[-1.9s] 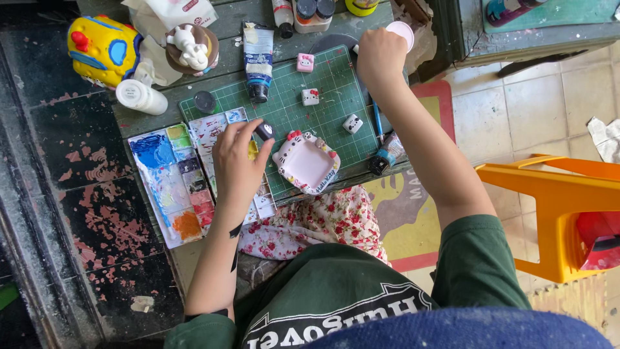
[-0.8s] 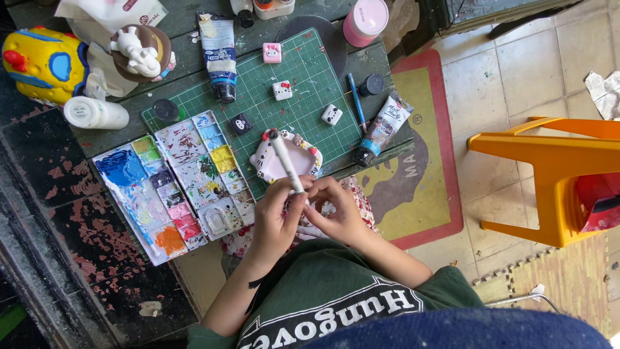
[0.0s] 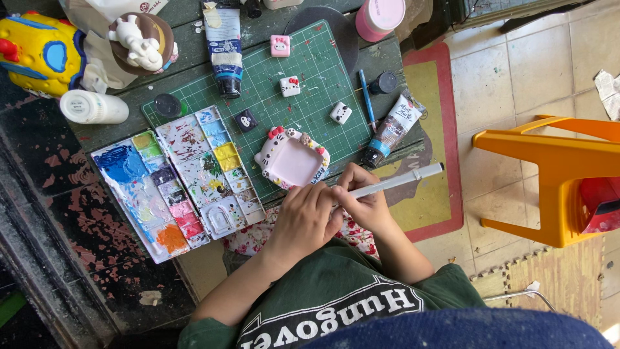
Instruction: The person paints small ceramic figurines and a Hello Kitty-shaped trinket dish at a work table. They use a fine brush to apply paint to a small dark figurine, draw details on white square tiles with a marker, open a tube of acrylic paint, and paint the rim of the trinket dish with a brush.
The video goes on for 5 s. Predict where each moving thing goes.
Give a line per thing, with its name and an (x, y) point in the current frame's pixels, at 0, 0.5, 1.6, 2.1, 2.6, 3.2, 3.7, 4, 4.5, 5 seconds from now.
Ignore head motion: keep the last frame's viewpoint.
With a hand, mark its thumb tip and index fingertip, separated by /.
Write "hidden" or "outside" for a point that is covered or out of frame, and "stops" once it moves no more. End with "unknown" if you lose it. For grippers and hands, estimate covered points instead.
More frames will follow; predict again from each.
white marker pen: (389, 183) (460, 136) (407, 201) (391, 244) (387, 247) (384, 245) (384, 244) (384, 242) (385, 238) (394, 249)
white marker cap: (311, 205) (308, 205) (273, 197) (260, 241) (260, 246) (259, 245) (259, 246) (258, 245) (257, 242) (265, 240)
white Hello Kitty tile with red bow: (290, 86) (290, 86) (319, 195) (306, 227) (304, 229) (303, 229) (303, 229) (303, 228) (305, 229) (307, 240)
left hand: (339, 206)/(330, 197) (304, 172)/(294, 194) (320, 210)/(292, 201) (304, 247)/(275, 241) (303, 249)/(272, 246) (301, 247)/(271, 245) (301, 247)/(270, 246) (300, 246)/(270, 244) (299, 249)/(272, 244) (294, 256)/(281, 247)
right hand: (338, 186)/(346, 191) (457, 129)/(436, 132) (381, 191)/(369, 189) (348, 229)/(346, 228) (344, 231)/(342, 230) (341, 229)/(339, 228) (341, 229)/(340, 229) (341, 228)/(340, 228) (346, 226)/(343, 227) (354, 237)/(347, 236)

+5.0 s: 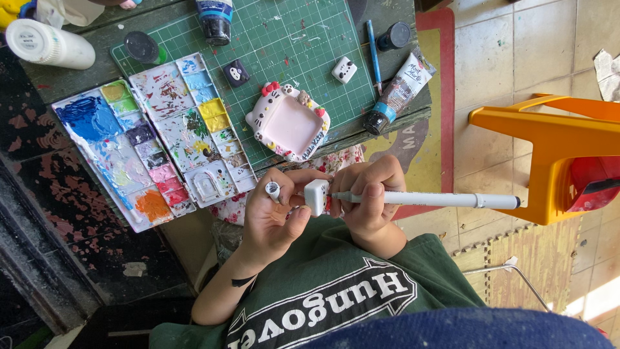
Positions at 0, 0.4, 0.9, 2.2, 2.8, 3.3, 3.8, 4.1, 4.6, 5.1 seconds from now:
white marker pen: (423, 199) (415, 195) (411, 197) (411, 210) (410, 209) (408, 209) (409, 208) (405, 210) (405, 209) (413, 203)
white marker cap: (273, 190) (270, 191) (268, 192) (260, 202) (260, 203) (261, 203) (261, 204) (261, 205) (260, 205) (261, 199)
left hand: (307, 208)/(291, 199) (304, 207)/(287, 198) (303, 209)/(285, 201) (309, 212)/(277, 206) (309, 212)/(277, 205) (309, 213)/(278, 206) (309, 212)/(277, 207) (308, 214)/(276, 209) (308, 215)/(276, 209) (307, 215)/(279, 205)
right hand: (378, 185)/(367, 187) (367, 182)/(359, 183) (365, 184)/(357, 186) (367, 197)/(358, 192) (364, 195)/(355, 191) (364, 197)/(355, 193) (365, 196)/(357, 193) (362, 198)/(354, 195) (362, 198)/(353, 197) (379, 190)/(364, 192)

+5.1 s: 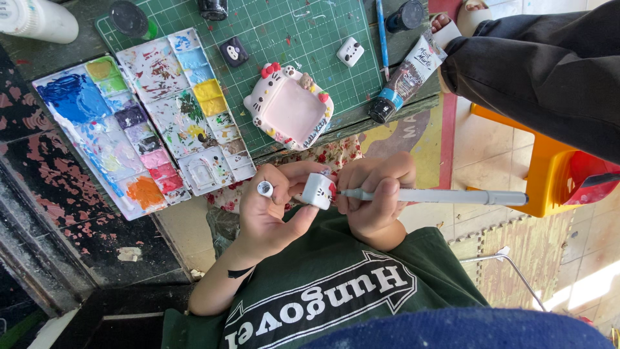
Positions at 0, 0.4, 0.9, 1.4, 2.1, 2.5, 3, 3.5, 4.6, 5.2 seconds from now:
white marker pen: (432, 196) (421, 200) (422, 206) (419, 211) (418, 209) (418, 207) (418, 207) (419, 206) (399, 197) (395, 203)
white marker cap: (265, 189) (269, 176) (268, 181) (268, 183) (272, 185) (271, 184) (272, 184) (272, 184) (240, 179) (241, 184)
white Hello Kitty tile with red bow: (319, 191) (309, 183) (310, 189) (309, 196) (310, 195) (310, 194) (310, 195) (311, 195) (287, 170) (289, 172)
left hand: (315, 207)/(285, 196) (290, 186)/(292, 185) (288, 192)/(291, 189) (286, 198)/(287, 195) (291, 197)/(290, 196) (289, 196)/(289, 195) (290, 197)/(291, 197) (292, 197)/(290, 196) (285, 187)/(261, 185) (288, 189)/(263, 188)
right hand: (396, 182)/(378, 183) (388, 185)/(375, 177) (375, 191)/(367, 187) (358, 198)/(354, 197) (352, 193)/(352, 194) (352, 190)/(350, 192) (351, 191)/(349, 193) (353, 190)/(351, 192) (356, 170)/(361, 163) (351, 180)/(354, 170)

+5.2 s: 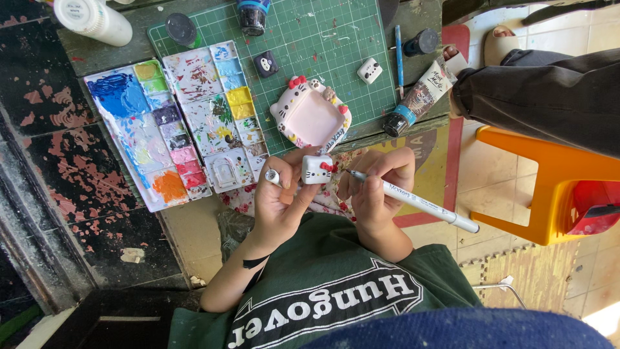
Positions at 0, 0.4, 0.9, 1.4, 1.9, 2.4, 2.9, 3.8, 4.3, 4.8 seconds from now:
white marker pen: (413, 200) (424, 189) (423, 197) stops
white marker cap: (273, 177) (283, 182) (290, 199) (291, 197) stops
white Hello Kitty tile with red bow: (317, 170) (318, 185) (321, 194) stops
left hand: (314, 185)/(292, 182) (305, 192)/(299, 189) (312, 199)/(303, 196) (314, 197)/(305, 194) stops
right hand: (375, 177)/(377, 170) (362, 180)/(363, 178) (355, 183)/(359, 185) (354, 178)/(358, 184) (352, 176)/(356, 181) (353, 176)/(356, 181) (354, 175)/(357, 181) (353, 180)/(356, 183) stops

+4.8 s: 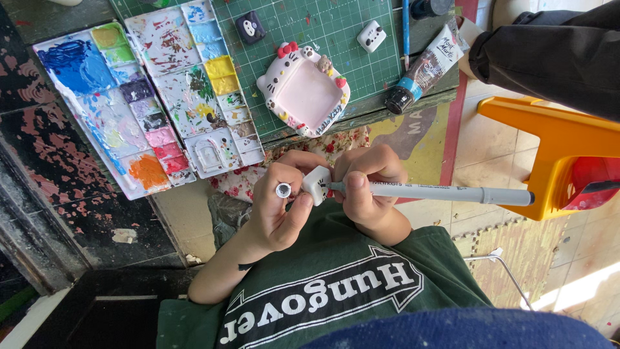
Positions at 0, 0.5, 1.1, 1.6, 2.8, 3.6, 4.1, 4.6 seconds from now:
white marker pen: (429, 192) (429, 191) (427, 189) (427, 190) (428, 162) (434, 166) stops
white marker cap: (284, 190) (285, 189) (282, 188) (283, 189) (243, 179) (260, 199) stops
white Hello Kitty tile with red bow: (318, 184) (317, 183) (315, 183) (316, 183) (302, 159) (317, 174) stops
left hand: (308, 190)/(297, 186) (309, 190)/(298, 184) (307, 190)/(298, 183) (307, 190)/(298, 185) (312, 173)/(266, 168) (327, 186)/(279, 184) (327, 188)/(280, 188) (326, 189)/(280, 189)
right hand: (356, 177)/(356, 176) (354, 175)/(354, 175) (352, 174)/(354, 174) (355, 175)/(355, 174) (368, 154)/(367, 152) (362, 149)/(363, 154) stops

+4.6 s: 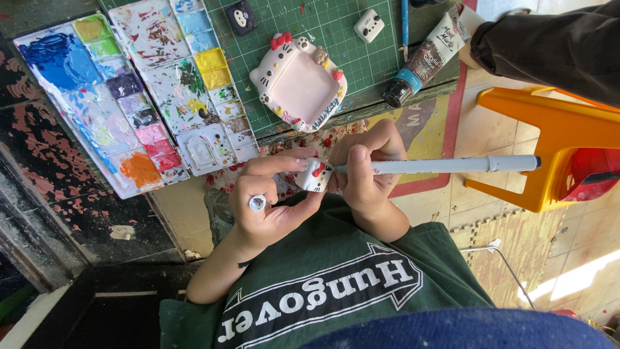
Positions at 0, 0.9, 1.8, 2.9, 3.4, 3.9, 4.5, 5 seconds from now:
white marker pen: (435, 166) (435, 164) (436, 164) (421, 161) (414, 155) (391, 169) (405, 194) (407, 192)
white marker cap: (257, 203) (255, 203) (254, 202) (229, 165) (220, 163) (223, 164) (239, 183) (243, 208)
white Hello Kitty tile with red bow: (314, 175) (314, 175) (312, 173) (283, 149) (272, 146) (277, 148) (291, 174) (297, 188)
left hand: (322, 188)/(274, 189) (321, 187)/(273, 187) (321, 187)/(272, 187) (277, 165)/(253, 163) (267, 161)/(244, 162) (273, 166)/(244, 164) (285, 188)/(261, 182) (299, 203)/(262, 196)
right hand: (359, 148)/(361, 153) (367, 144)/(365, 152) (361, 144)/(361, 153) (371, 130)/(366, 135) (362, 124)/(357, 132) (339, 140)/(346, 135) (357, 180)/(345, 173) (354, 178)/(346, 180)

